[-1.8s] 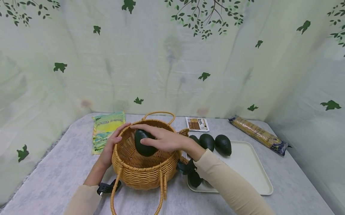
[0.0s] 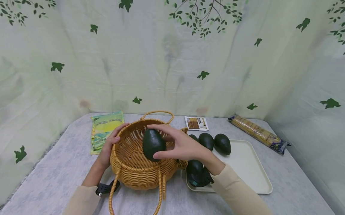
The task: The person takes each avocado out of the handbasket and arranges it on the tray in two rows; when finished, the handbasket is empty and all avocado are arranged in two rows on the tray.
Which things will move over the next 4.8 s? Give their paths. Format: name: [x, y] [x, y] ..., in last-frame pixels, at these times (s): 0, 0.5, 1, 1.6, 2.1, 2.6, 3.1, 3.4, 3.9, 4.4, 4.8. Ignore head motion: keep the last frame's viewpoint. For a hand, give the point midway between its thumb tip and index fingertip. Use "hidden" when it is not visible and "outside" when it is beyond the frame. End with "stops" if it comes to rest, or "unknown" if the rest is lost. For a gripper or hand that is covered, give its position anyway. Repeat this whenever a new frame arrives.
dark green avocado: [154, 145] [162, 145] [175, 147] [190, 150] [204, 152] [215, 153] [225, 157] [229, 160] [231, 164] stops
right hand: [146, 140] [154, 140] [168, 143] [184, 146] [198, 147] [210, 148] [217, 151] [221, 154] [222, 159] [219, 161] [219, 161]

